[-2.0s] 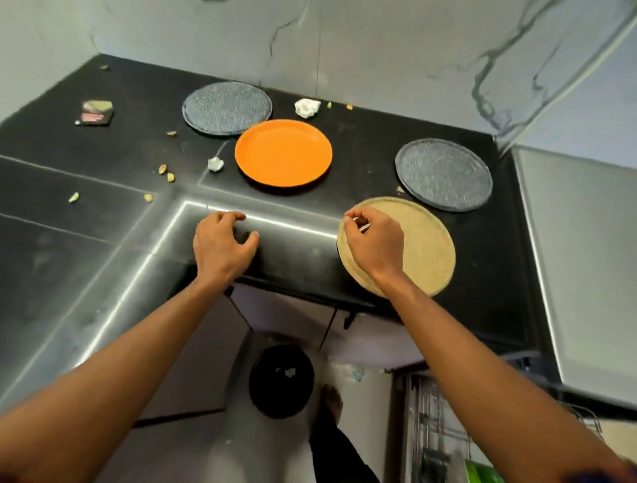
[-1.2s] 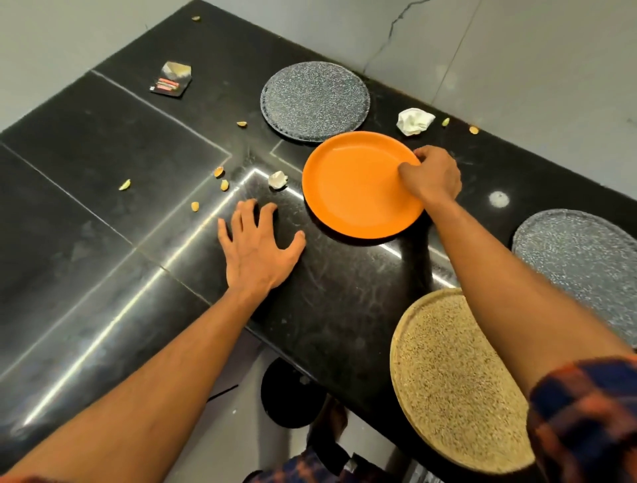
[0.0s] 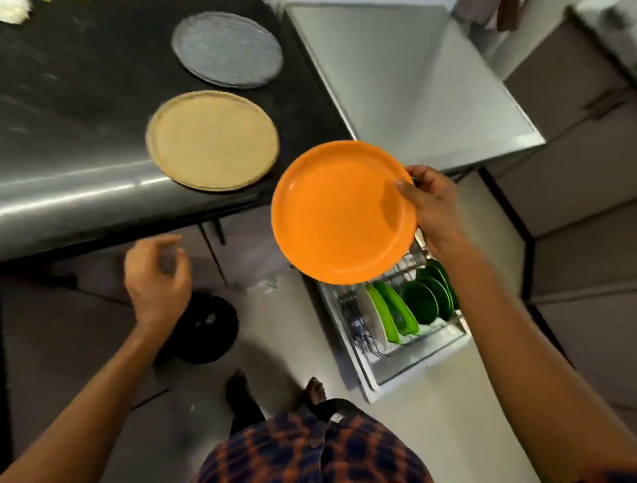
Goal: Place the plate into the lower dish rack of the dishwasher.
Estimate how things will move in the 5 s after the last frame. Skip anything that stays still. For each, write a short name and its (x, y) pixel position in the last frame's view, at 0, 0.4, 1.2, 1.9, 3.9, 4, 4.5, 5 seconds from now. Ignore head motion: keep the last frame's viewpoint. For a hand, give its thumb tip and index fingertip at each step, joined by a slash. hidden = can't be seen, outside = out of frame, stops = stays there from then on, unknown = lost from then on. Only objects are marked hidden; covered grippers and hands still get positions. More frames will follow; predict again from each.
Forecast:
orange plate: (344, 212) (470, 306) (408, 265) (355, 250) (359, 258) stops
left hand: (177, 252)/(178, 243) (324, 339)/(328, 333) (381, 285)/(370, 268) (350, 250)/(346, 253) (362, 255)/(353, 253) (364, 253)/(354, 252) (361, 259)/(357, 258) (362, 264)/(368, 263)
right hand: (394, 183)/(398, 173) (512, 296)/(501, 289) (432, 260)/(423, 252) (388, 244)/(382, 237) (436, 333)/(439, 331) (435, 334)/(438, 328) (429, 332)/(428, 337) (421, 310)/(418, 314)

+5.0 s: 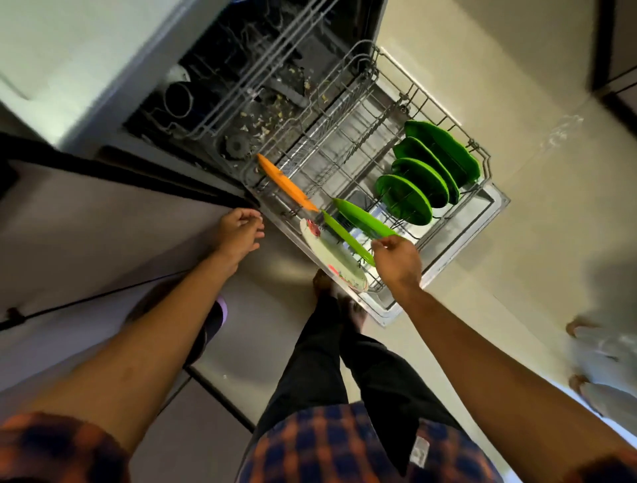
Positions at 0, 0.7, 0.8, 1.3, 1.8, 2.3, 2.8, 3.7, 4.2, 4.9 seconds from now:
tan speckled plate: hidden outside outside outside outside outside (148, 308) (303, 198) (302, 163) (304, 163)
left hand: (257, 219)/(262, 216) outside outside outside outside outside (75, 377)/(69, 367) (283, 193)/(274, 189) (295, 157)/(285, 147) (295, 165)/(286, 153)
right hand: (375, 241)/(375, 245) outside outside outside outside outside (137, 258)/(133, 243) (407, 221)/(408, 215) (442, 208)/(455, 213) (454, 216)/(447, 219)

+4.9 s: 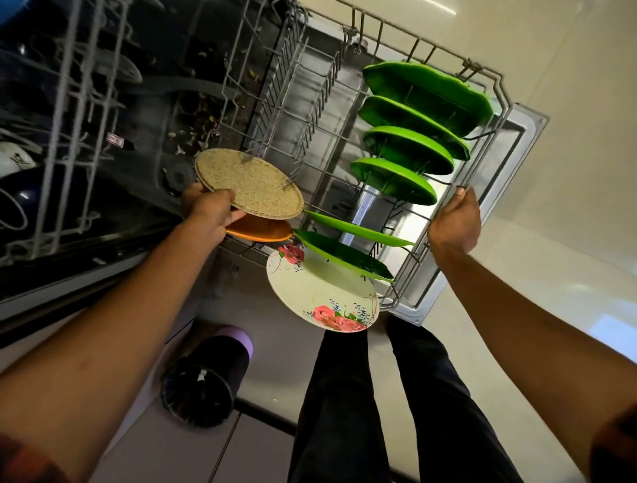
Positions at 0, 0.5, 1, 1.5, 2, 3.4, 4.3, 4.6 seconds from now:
left hand: (234, 196)/(218, 184) (237, 198)/(222, 186) (228, 196)/(227, 195) (208, 222)/(212, 222) (109, 402)/(105, 407) outside outside outside
right hand: (467, 191)/(459, 192) (465, 192)/(457, 197) (463, 193)/(455, 200) (429, 245)/(433, 245) (318, 314)/(328, 319) outside outside outside

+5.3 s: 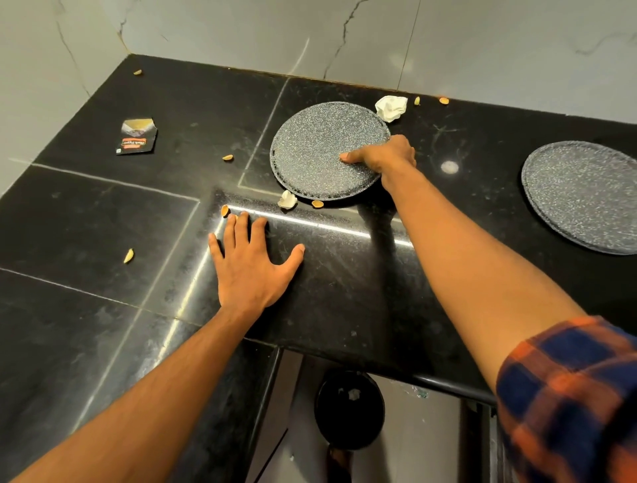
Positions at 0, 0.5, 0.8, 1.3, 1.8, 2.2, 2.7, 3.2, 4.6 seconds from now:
grey speckled plate: (330, 151) (369, 161) (401, 195) (584, 334) outside outside outside outside outside
left hand: (299, 245)/(263, 220) (298, 246)/(264, 224) (296, 247)/(262, 228) (334, 304)/(347, 295) outside outside outside outside/(540, 480) outside/(541, 477)
right hand: (338, 152)/(385, 146) (394, 169)/(410, 162) (430, 206)/(438, 195) (618, 353)/(614, 327) outside outside outside outside outside

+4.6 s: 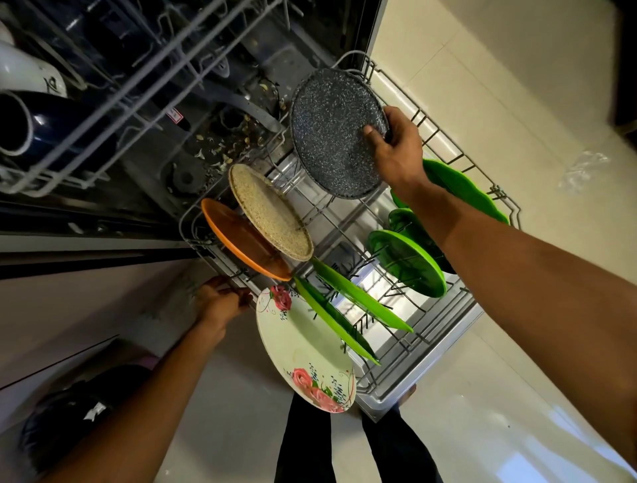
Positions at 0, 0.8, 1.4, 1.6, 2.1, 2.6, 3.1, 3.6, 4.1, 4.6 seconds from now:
grey speckled plate: (339, 133) (331, 133) (348, 134) (345, 132) (340, 144) (329, 153) stops
left hand: (244, 299)/(238, 282) (244, 296)/(237, 278) (246, 296)/(240, 277) (246, 297)/(240, 278) (247, 295)/(242, 278) (244, 296)/(238, 276) (238, 299)/(240, 286) (136, 313)/(142, 293) unknown
right hand: (366, 129)/(366, 119) (360, 152)/(367, 132) (378, 149)/(387, 134) (374, 150)/(382, 136) (370, 158)/(375, 144) (354, 165)/(360, 151) (378, 180)/(380, 172) (338, 258)/(323, 259) unknown

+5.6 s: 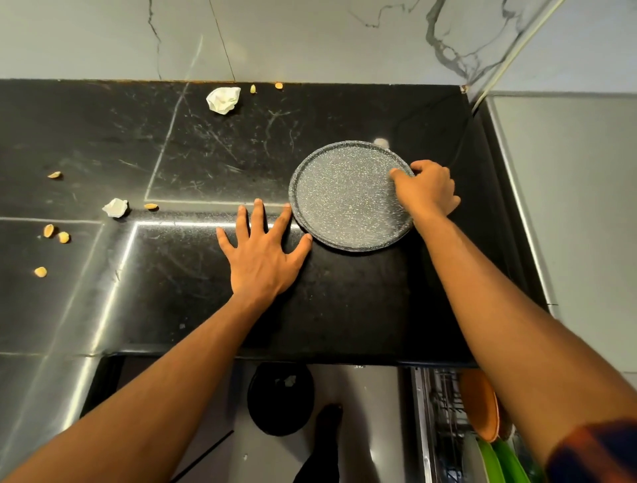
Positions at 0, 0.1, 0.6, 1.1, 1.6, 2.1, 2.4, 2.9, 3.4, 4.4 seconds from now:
grey speckled plate: (353, 196) (351, 196) (378, 227) (513, 445) outside outside outside outside (606, 409) (612, 414)
left hand: (308, 235)/(287, 206) (309, 235)/(287, 207) (308, 250)/(304, 225) (428, 478)/(425, 447) (460, 475)/(468, 481) (457, 424)/(447, 426) (457, 428)/(454, 426) (462, 426)/(468, 427) (451, 422)/(450, 414) (467, 414)/(458, 405)
right hand: (394, 169)/(409, 166) (395, 169)/(401, 176) (447, 226)/(447, 218) (596, 461)/(591, 444) outside outside outside outside (624, 427)/(621, 412) (636, 441)/(636, 431)

